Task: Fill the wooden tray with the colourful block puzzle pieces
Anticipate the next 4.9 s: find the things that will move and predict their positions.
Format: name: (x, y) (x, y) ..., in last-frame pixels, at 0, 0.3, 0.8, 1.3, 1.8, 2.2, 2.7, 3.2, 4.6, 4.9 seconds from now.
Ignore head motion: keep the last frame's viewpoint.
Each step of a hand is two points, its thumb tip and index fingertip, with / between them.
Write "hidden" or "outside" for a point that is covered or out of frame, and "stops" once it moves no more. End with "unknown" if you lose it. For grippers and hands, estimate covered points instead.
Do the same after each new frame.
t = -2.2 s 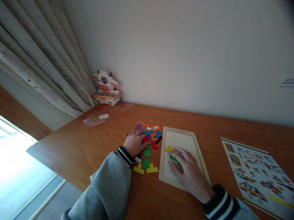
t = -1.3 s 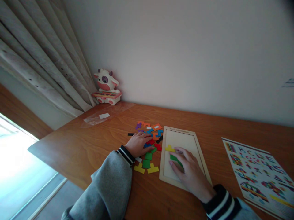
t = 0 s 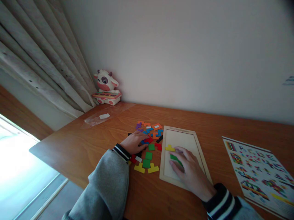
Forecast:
red Z-shaped block: (149, 141) (149, 141) (149, 141) (148, 143) (149, 143) (152, 142) (165, 153) (167, 152) (173, 157) (172, 156)
blue L-shaped block: hidden hidden hidden hidden hidden hidden hidden hidden (146, 141) (152, 146)
green square block: (174, 157) (174, 157) (174, 157) (174, 157) (174, 157) (173, 160) (171, 162) stops
left hand: (148, 146)/(150, 139) (148, 148)/(151, 141) (145, 145)/(149, 143) (144, 143)/(149, 142) (146, 142)/(148, 143) (147, 142)/(150, 142) (161, 154)/(165, 153) (161, 154)/(163, 146) (149, 141)/(143, 141) (146, 140)/(143, 141)

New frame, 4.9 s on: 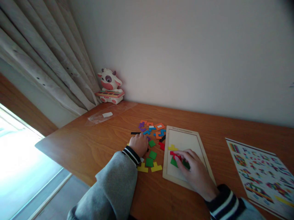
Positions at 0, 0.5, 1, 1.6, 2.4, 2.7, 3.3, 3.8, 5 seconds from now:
red Z-shaped block: (175, 155) (178, 161) (194, 166) stops
red Z-shaped block: hidden hidden hidden hidden hidden (126, 131) (128, 131) (169, 134) (185, 135)
blue L-shaped block: (155, 145) (169, 156) (177, 154) stops
black bar block: hidden hidden (140, 152) (140, 152) (140, 151) (139, 150) (158, 145) (191, 144) (190, 144)
black bar block: hidden hidden (143, 148) (143, 149) (142, 149) (141, 147) (159, 144) (191, 145) (192, 143)
yellow T-shaped block: hidden hidden hidden hidden hidden (127, 136) (130, 136) (174, 137) (189, 142)
left hand: (149, 139)/(146, 140) (169, 159)/(167, 156) (145, 163)/(146, 139) (142, 154)/(141, 147) (137, 130)/(136, 140) (125, 123)/(128, 129) (129, 124)/(129, 128) (171, 126)/(173, 128) (182, 155)/(176, 157)
right hand: (177, 158)/(174, 155) (175, 162)/(172, 157) (182, 156)/(178, 149) (146, 167)/(147, 150) (142, 154)/(144, 148) (144, 151)/(143, 149) (158, 146)/(156, 145) (189, 146)/(185, 143) (192, 148)/(190, 148)

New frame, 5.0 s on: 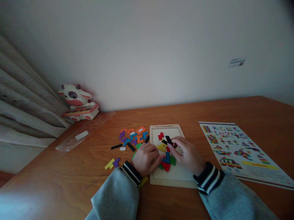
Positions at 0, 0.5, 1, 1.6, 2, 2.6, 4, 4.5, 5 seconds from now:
red Z-shaped block: (166, 166) (166, 166) (166, 166) (166, 166) (166, 166) (176, 159) stops
black bar block: (166, 143) (167, 140) (162, 149) (160, 153) (159, 152) (160, 153) (159, 165) (159, 167) (155, 169)
black bar block: (169, 141) (170, 137) (166, 140) (169, 140) (162, 149) (166, 154) (165, 159) stops
green square block: (161, 166) (162, 152) stops
left hand: (162, 156)/(159, 160) (162, 155)/(165, 149) (161, 155)/(163, 145) (160, 157)/(162, 149) (163, 155)/(157, 140) (163, 156)/(159, 154) (157, 163)/(157, 161) (160, 164)/(165, 160) (156, 163)/(157, 159)
right hand: (171, 145)/(169, 146) (171, 144)/(169, 143) (167, 146)/(165, 145) (170, 146)/(169, 140) (168, 149)/(164, 148) (165, 161)/(163, 153) (166, 161)/(168, 157) stops

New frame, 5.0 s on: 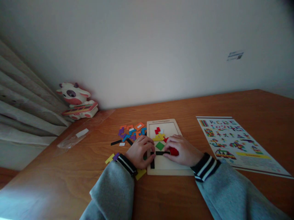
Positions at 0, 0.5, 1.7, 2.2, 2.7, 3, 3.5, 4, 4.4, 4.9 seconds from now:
red Z-shaped block: (174, 152) (174, 152) (171, 148) (169, 143) (170, 146) (172, 149) (172, 146) (171, 150) stops
red Z-shaped block: (166, 140) (166, 140) (166, 140) (165, 140) (164, 144) (162, 140) (164, 141) (160, 150) (160, 154) (157, 161)
blue L-shaped block: hidden hidden (175, 146) (171, 139) (168, 138) stops
black bar block: (163, 153) (161, 159) (162, 168) stops
green square block: (160, 146) (160, 146) (160, 146) (156, 138) stops
left hand: (154, 156)/(155, 153) (153, 154)/(153, 153) (157, 154)/(161, 148) (156, 149)/(159, 142) (157, 151)/(160, 144) (159, 152)/(160, 147) (156, 147)/(157, 145) (154, 144)/(157, 142) stops
right hand: (165, 155)/(166, 152) (164, 161)/(165, 159) (169, 153)/(167, 146) (168, 146)/(166, 139) (168, 147)/(164, 143) (162, 151)/(161, 150) (166, 147)/(165, 139) (163, 153)/(161, 151) (161, 157)/(159, 154) (160, 162)/(157, 159)

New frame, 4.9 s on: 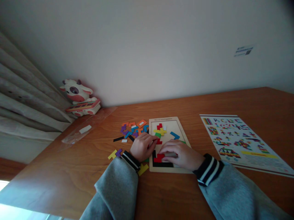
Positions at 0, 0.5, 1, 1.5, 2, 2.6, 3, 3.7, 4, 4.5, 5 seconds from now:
red Z-shaped block: (175, 149) (176, 148) (177, 147) (172, 151) (168, 158) stops
red Z-shaped block: (159, 142) (159, 142) (158, 145) (157, 139) (158, 142) (158, 146) (159, 145) (158, 153) stops
left hand: (157, 141)/(159, 140) (156, 142)/(159, 140) (156, 143)/(159, 142) (153, 138)/(156, 136) (156, 141)/(158, 139) (156, 143)/(159, 141) (158, 146)/(158, 144) (155, 146)/(160, 141) (155, 147)/(161, 143) (160, 151)/(162, 144) (154, 143)/(157, 139)
right hand: (163, 159)/(159, 156) (165, 160)/(163, 160) (172, 148)/(169, 147) (171, 153)/(170, 151) (171, 159)/(170, 155) (166, 153)/(166, 151) (163, 147)/(161, 144) (160, 149)/(157, 149) (161, 148)/(159, 149) (166, 159)/(166, 150) (173, 152)/(170, 141)

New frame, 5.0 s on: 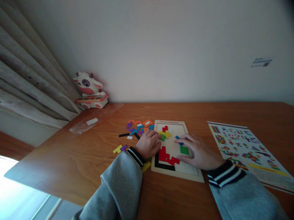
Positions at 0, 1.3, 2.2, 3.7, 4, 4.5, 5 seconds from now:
red Z-shaped block: (165, 128) (165, 128) (165, 126) (174, 155) (174, 153) (174, 149) (169, 148)
blue L-shaped block: (179, 141) (179, 133) stops
left hand: (160, 143)/(163, 140) (163, 164)/(164, 162) (157, 149)/(161, 146) (168, 159)/(170, 150) (170, 160)/(171, 154) (164, 149)/(165, 144) (165, 150)/(165, 145)
right hand: (178, 154)/(176, 143) (169, 133)/(168, 131) (164, 127)/(165, 125) (180, 155)/(178, 154) (179, 154)/(175, 150) (180, 146)/(177, 144) (174, 147)/(172, 145)

